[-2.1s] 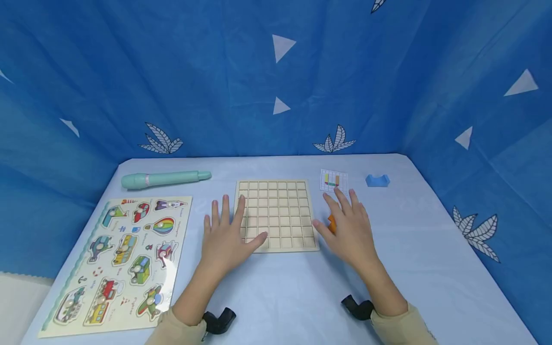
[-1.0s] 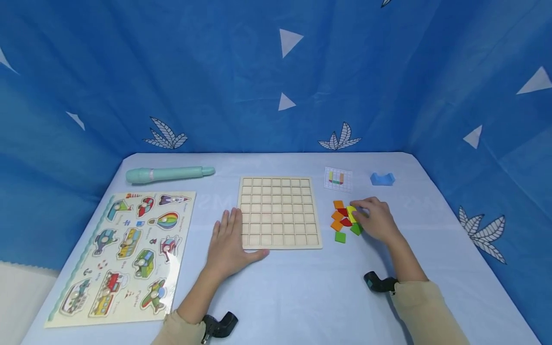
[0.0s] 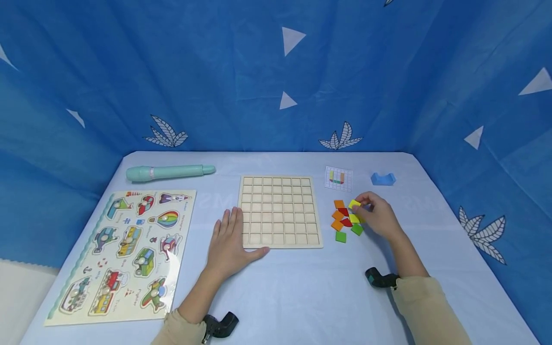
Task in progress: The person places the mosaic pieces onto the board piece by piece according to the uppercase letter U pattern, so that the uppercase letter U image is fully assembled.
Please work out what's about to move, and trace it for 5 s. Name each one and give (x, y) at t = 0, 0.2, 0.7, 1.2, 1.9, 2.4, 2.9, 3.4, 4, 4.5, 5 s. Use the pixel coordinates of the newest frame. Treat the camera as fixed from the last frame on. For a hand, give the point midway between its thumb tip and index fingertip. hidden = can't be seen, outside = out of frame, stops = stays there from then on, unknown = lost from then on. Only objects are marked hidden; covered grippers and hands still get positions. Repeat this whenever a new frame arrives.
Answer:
yellow square tile: (354, 204) (352, 200) (336, 193) (316, 189) (288, 184) (271, 184) (260, 187) stops
right hand: (356, 205) (354, 200) (338, 192) (317, 187) (288, 183) (271, 183) (259, 185) (256, 185) stops

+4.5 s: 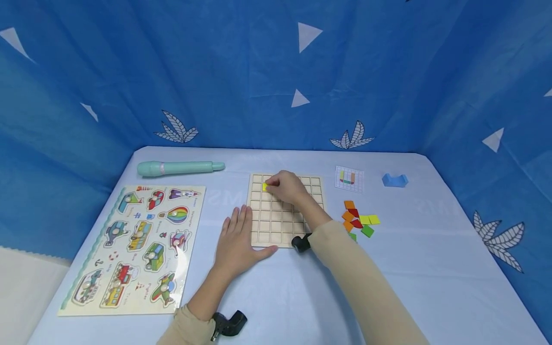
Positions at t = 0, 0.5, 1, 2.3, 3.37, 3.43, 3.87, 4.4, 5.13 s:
right hand: (265, 186) (264, 187) (271, 182) (330, 196) (375, 203) (375, 203) (377, 204) (377, 206) (376, 212)

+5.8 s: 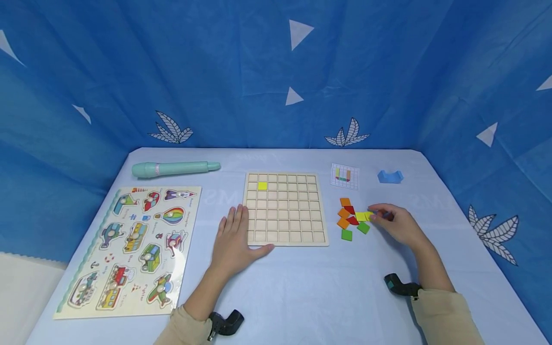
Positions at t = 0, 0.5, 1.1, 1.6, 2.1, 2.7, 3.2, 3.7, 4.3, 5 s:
yellow square tile: (369, 216) (371, 216) (372, 214) (360, 205) (330, 198) (304, 192) (282, 191) (266, 194) (262, 193) (262, 195)
right hand: (371, 214) (372, 218) (375, 216) (362, 206) (332, 198) (305, 191) (282, 191) (265, 193) stops

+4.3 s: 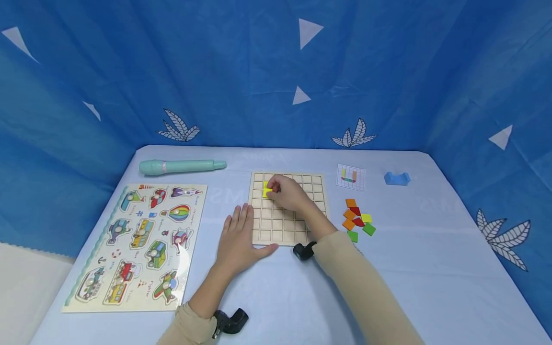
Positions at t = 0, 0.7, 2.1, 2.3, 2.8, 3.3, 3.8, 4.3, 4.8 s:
right hand: (266, 192) (267, 194) (322, 204) (333, 204) (357, 205) (368, 206) (369, 208) (369, 212) (367, 217)

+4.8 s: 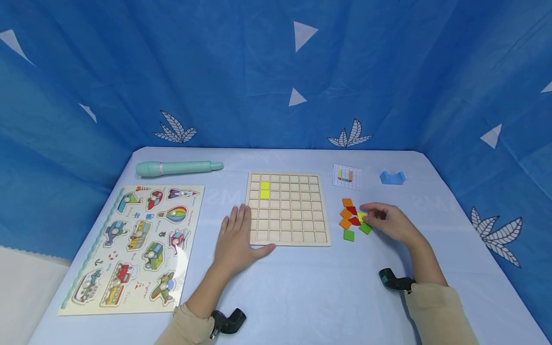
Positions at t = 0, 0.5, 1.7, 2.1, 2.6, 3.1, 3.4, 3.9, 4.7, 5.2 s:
yellow square tile: (362, 217) (364, 216) (314, 195) (283, 195) (265, 202) stops
right hand: (363, 216) (365, 217) (313, 195) (282, 195) (263, 202) (261, 202) (262, 203) (264, 205) (295, 205) (325, 208)

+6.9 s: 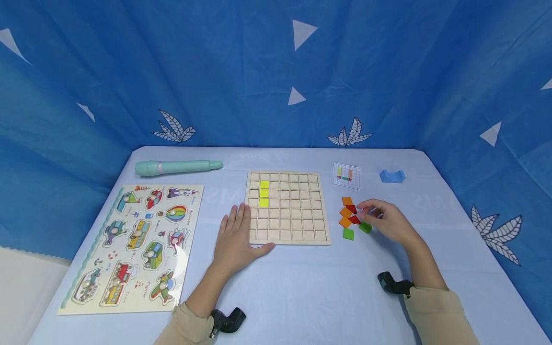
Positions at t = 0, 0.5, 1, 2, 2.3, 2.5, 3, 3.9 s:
red square tile: (354, 219) (354, 219) (354, 220) (356, 218) (358, 213) (348, 208) (308, 203) (265, 210)
right hand: (359, 214) (358, 218) (356, 221) (358, 222) (358, 216) (350, 212) (310, 206) (264, 213)

